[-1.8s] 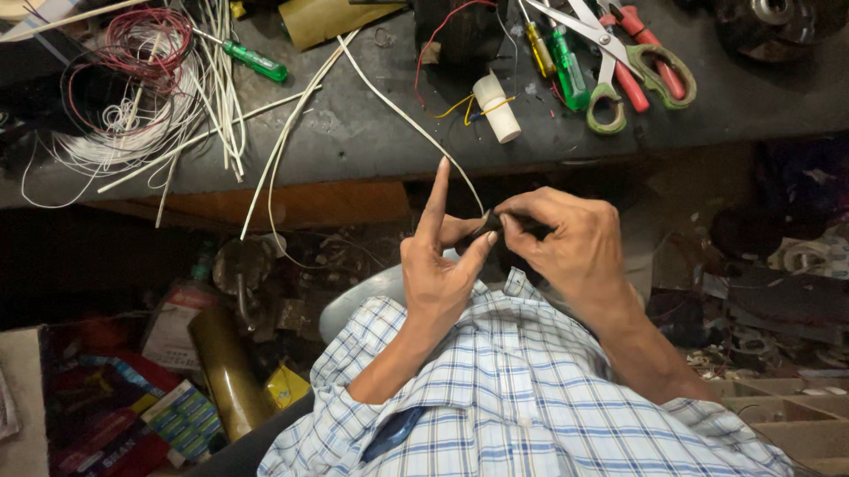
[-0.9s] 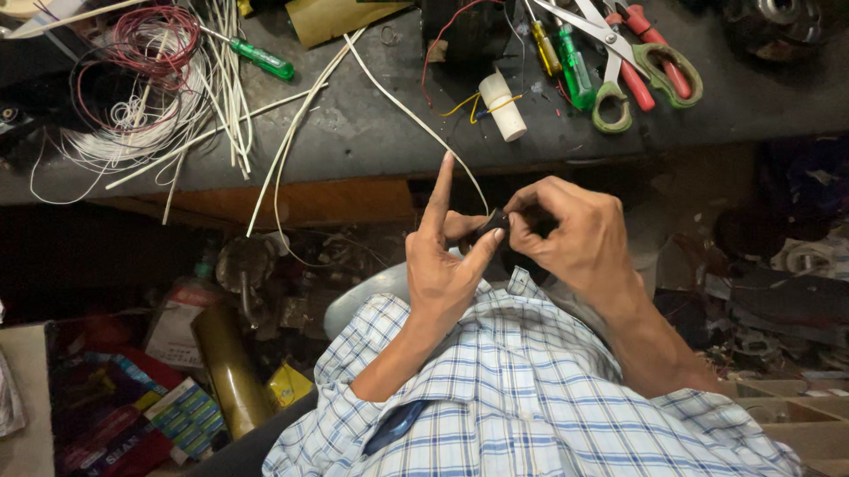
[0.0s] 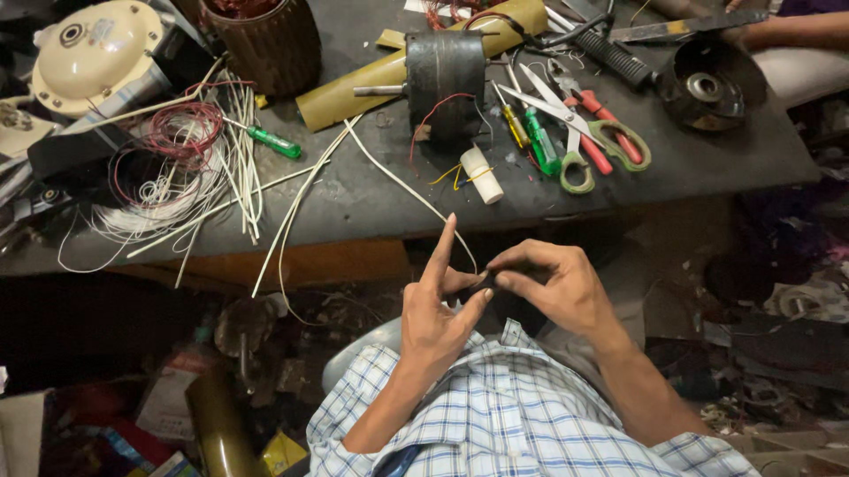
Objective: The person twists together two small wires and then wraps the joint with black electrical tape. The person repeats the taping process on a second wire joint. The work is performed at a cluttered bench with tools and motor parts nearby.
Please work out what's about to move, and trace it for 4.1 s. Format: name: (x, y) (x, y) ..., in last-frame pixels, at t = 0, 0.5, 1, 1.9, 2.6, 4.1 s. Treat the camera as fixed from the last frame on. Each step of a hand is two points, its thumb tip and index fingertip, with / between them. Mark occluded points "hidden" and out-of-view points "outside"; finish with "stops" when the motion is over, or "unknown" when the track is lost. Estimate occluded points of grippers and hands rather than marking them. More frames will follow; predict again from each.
roll of black electrical tape: (479, 284) (483, 275) (481, 293) (485, 295) hidden (329, 192)
strip of black tape: hidden hidden (509, 272) (508, 303) hidden (523, 196)
left hand: (487, 294)/(445, 216) (483, 292)/(439, 211) (480, 302)/(450, 211) (507, 318)/(534, 222) (556, 391)/(636, 333) (481, 197)/(450, 133)
right hand: (503, 276)/(497, 264) (500, 257)/(498, 254) (529, 256)/(524, 256) (518, 318)/(509, 311) (646, 400)/(603, 403) (523, 192)/(523, 181)

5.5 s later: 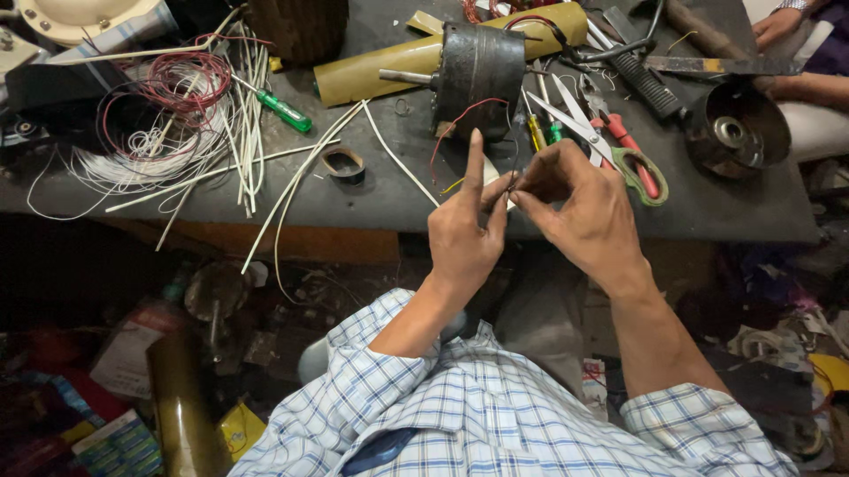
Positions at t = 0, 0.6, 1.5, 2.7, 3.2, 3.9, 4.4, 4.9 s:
strip of black tape: (512, 189) (518, 180) (493, 180) (488, 196) (487, 199) (485, 198) (481, 184) (483, 181)
left hand: (507, 195)/(471, 131) (499, 200)/(460, 140) (502, 202)/(465, 149) (481, 195)/(472, 139) (477, 195)/(437, 132) (477, 199)/(429, 125) (483, 201)/(429, 132) (483, 189)/(452, 126)
right hand: (517, 197)/(537, 171) (533, 189)/(542, 159) (495, 179)/(506, 154) (493, 204)/(495, 166) (497, 212)/(500, 154) (512, 179)/(521, 133) (483, 181)/(501, 132) (498, 172)/(498, 147)

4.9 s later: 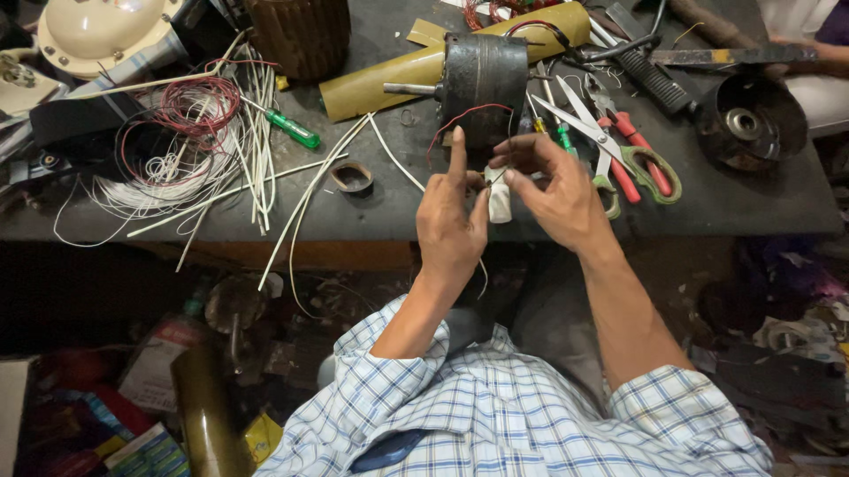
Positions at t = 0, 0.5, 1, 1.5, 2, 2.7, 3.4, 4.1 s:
left hand: (489, 192)/(455, 132) (486, 188)/(441, 126) (488, 193)/(449, 135) (480, 195)/(428, 127) (484, 195)/(432, 127) (490, 188)/(480, 145) (487, 185)/(457, 128) (491, 196)/(464, 141)
right hand: (503, 175)/(502, 150) (495, 199)/(511, 142) (504, 191)/(525, 129) (505, 196)/(526, 144) (495, 186)/(508, 140) (499, 172)/(518, 147) (497, 188)/(509, 152) (506, 188)/(530, 146)

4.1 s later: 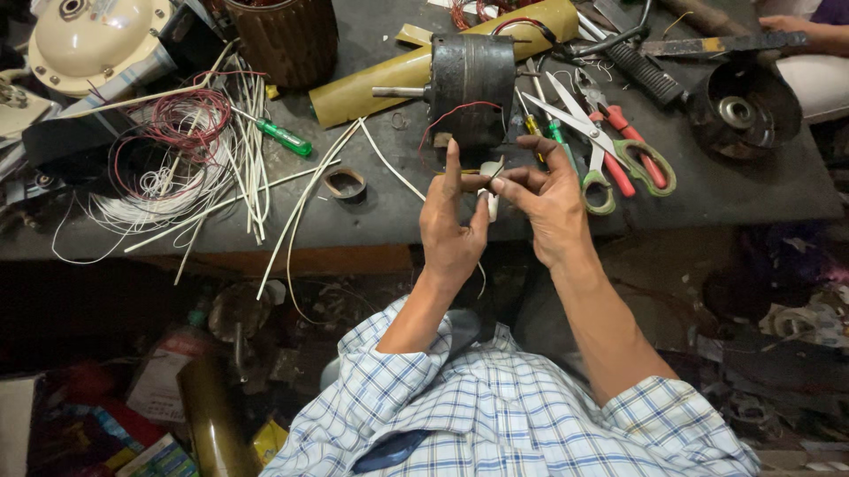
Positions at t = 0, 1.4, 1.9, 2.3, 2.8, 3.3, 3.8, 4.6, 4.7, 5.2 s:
left hand: (484, 193)/(451, 140) (486, 183)/(457, 131) (482, 187)/(441, 130) (483, 190)/(457, 140) (484, 187)/(435, 131) (491, 190)/(467, 137) (485, 188)/(461, 134) (483, 197)/(445, 133) (459, 201)/(416, 145) (385, 188)/(349, 142)
right hand: (498, 184)/(521, 141) (500, 170)/(511, 134) (492, 188)/(514, 148) (497, 185)/(514, 145) (509, 180)/(520, 145) (490, 176)/(506, 146) (515, 172)/(524, 143) (523, 180)/(507, 173) (524, 187)/(505, 179) (531, 181)/(510, 171)

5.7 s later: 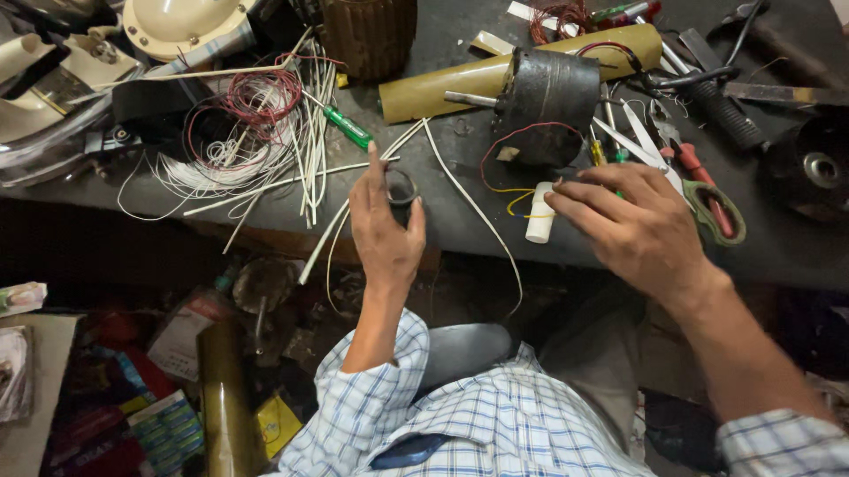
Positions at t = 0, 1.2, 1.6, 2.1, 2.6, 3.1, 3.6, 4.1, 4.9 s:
roll of black electrical tape: (399, 188) (522, 270) (518, 266) (519, 271) (509, 275) (465, 269) (471, 259) (473, 261) (477, 250)
left hand: (418, 200)/(368, 142) (514, 290)/(482, 207) (521, 293)/(481, 207) (521, 298)/(494, 218) (511, 299)/(481, 217) (470, 270)/(436, 197) (473, 273)/(441, 201) (486, 275)/(452, 201) (480, 268)/(448, 198)
right hand: (584, 216)/(556, 194) (544, 280)/(546, 246) (530, 273)/(538, 252) (524, 267)/(513, 243) (507, 261)/(486, 246) (490, 255)/(481, 232) (492, 252)/(488, 229) (500, 246)/(488, 223) (502, 229)/(496, 220)

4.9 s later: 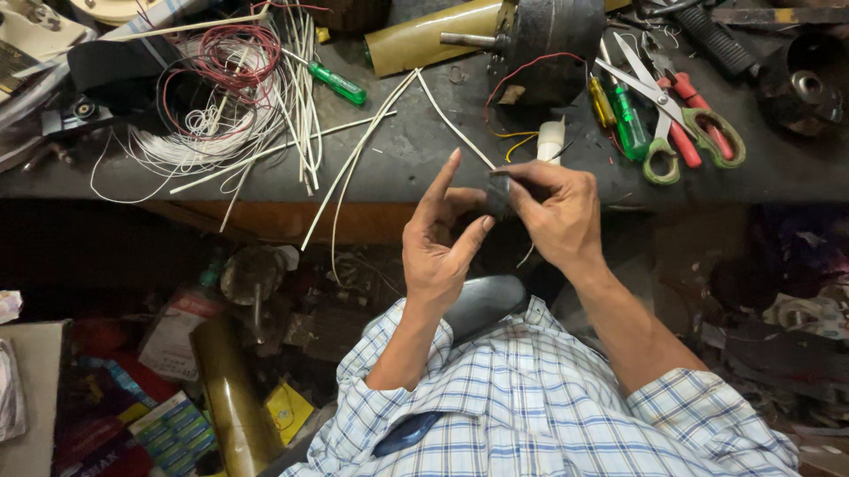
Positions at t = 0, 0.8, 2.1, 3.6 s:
left hand: (492, 222)/(455, 152) (502, 237)/(458, 155) (481, 218)/(434, 147) (483, 217)/(445, 146)
right hand: (508, 182)/(501, 173) (517, 184)/(497, 162) (497, 178)/(486, 164) (499, 191)/(485, 174)

